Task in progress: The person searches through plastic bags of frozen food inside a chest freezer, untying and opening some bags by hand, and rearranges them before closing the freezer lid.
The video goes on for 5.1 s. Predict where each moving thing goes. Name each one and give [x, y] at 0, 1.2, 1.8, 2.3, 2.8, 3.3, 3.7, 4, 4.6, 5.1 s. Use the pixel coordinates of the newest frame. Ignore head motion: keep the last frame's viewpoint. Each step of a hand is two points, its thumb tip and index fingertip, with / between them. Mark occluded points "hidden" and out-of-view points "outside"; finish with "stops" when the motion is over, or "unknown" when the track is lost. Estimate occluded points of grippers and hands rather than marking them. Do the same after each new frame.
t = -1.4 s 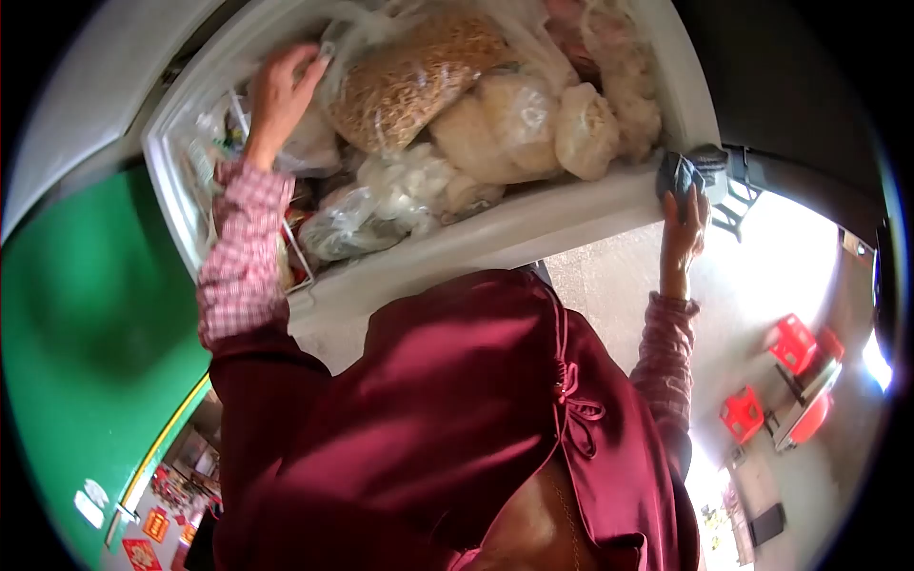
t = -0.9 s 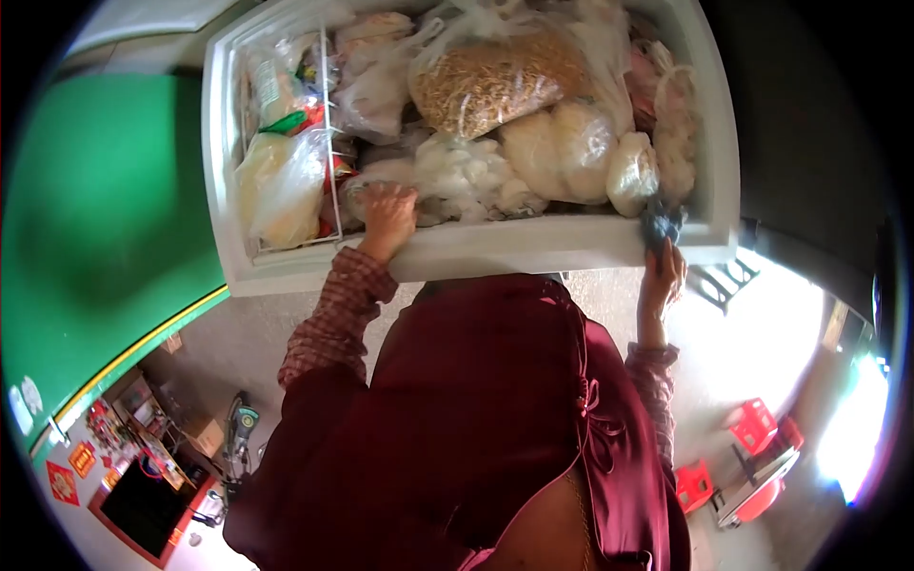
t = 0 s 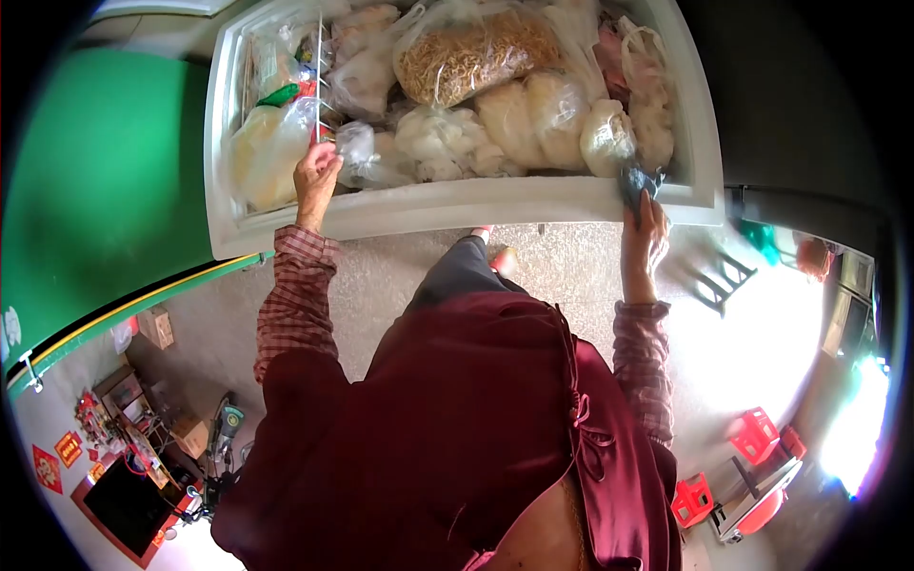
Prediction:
small clear bag of green vegetables: [371, 158] [369, 151] [365, 76] [376, 78] [424, 44] [621, 42] [609, 63] [623, 69] [615, 67] [613, 74]
blue-grey cloth: [638, 184] [639, 181] [639, 181] [623, 179] [721, 253] [572, 245] [570, 252] [572, 249] [570, 242] [683, 194]
left hand: [344, 160]/[332, 145] [360, 159]/[362, 152] [355, 79]/[347, 88] [360, 75]/[354, 83] [400, 36]/[398, 32] [607, 20]/[604, 21] [593, 63]/[589, 53] [621, 90]/[629, 56] [614, 93]/[611, 50] [611, 93]/[604, 53]
right hand: [630, 211]/[645, 192] [629, 209]/[646, 192] [629, 213]/[646, 193] [612, 212]/[624, 196] [722, 297]/[724, 280] [594, 267]/[588, 257] [587, 275]/[583, 266] [586, 271]/[580, 265] [590, 265]/[584, 257] [666, 195]/[666, 192]

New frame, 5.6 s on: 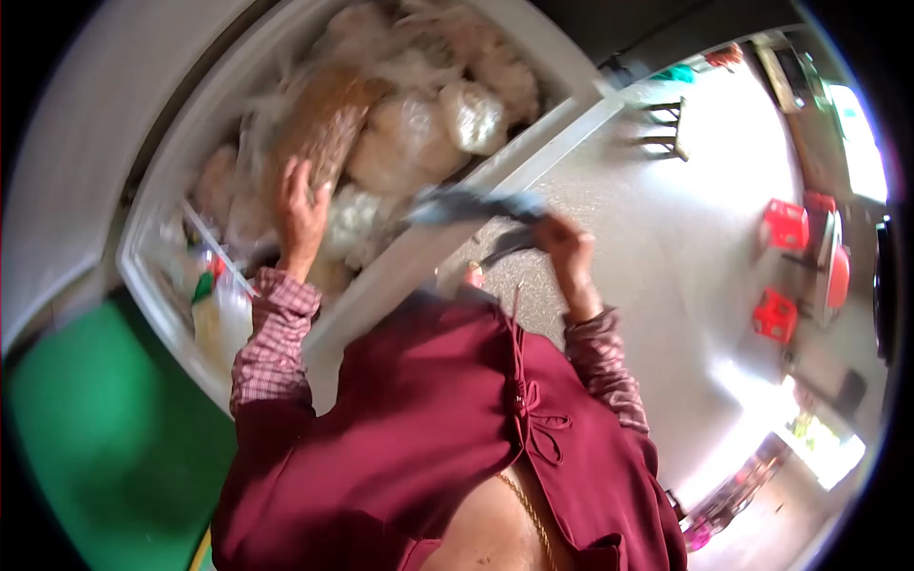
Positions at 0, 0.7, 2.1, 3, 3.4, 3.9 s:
blue-grey cloth: [486, 211] [389, 292] [565, 325] hidden hidden hidden
white chest freezer lid: [79, 143] [79, 143] [79, 143] [118, 39] [89, 79] [48, 221]
left hand: [326, 183]/[308, 163] [308, 395]/[300, 396] [119, 256]/[88, 257] unknown
right hand: [572, 227]/[543, 217] [431, 315]/[416, 299] [573, 342]/[573, 342] [564, 385]/[565, 383] [569, 375]/[569, 377] [567, 361]/[568, 363]

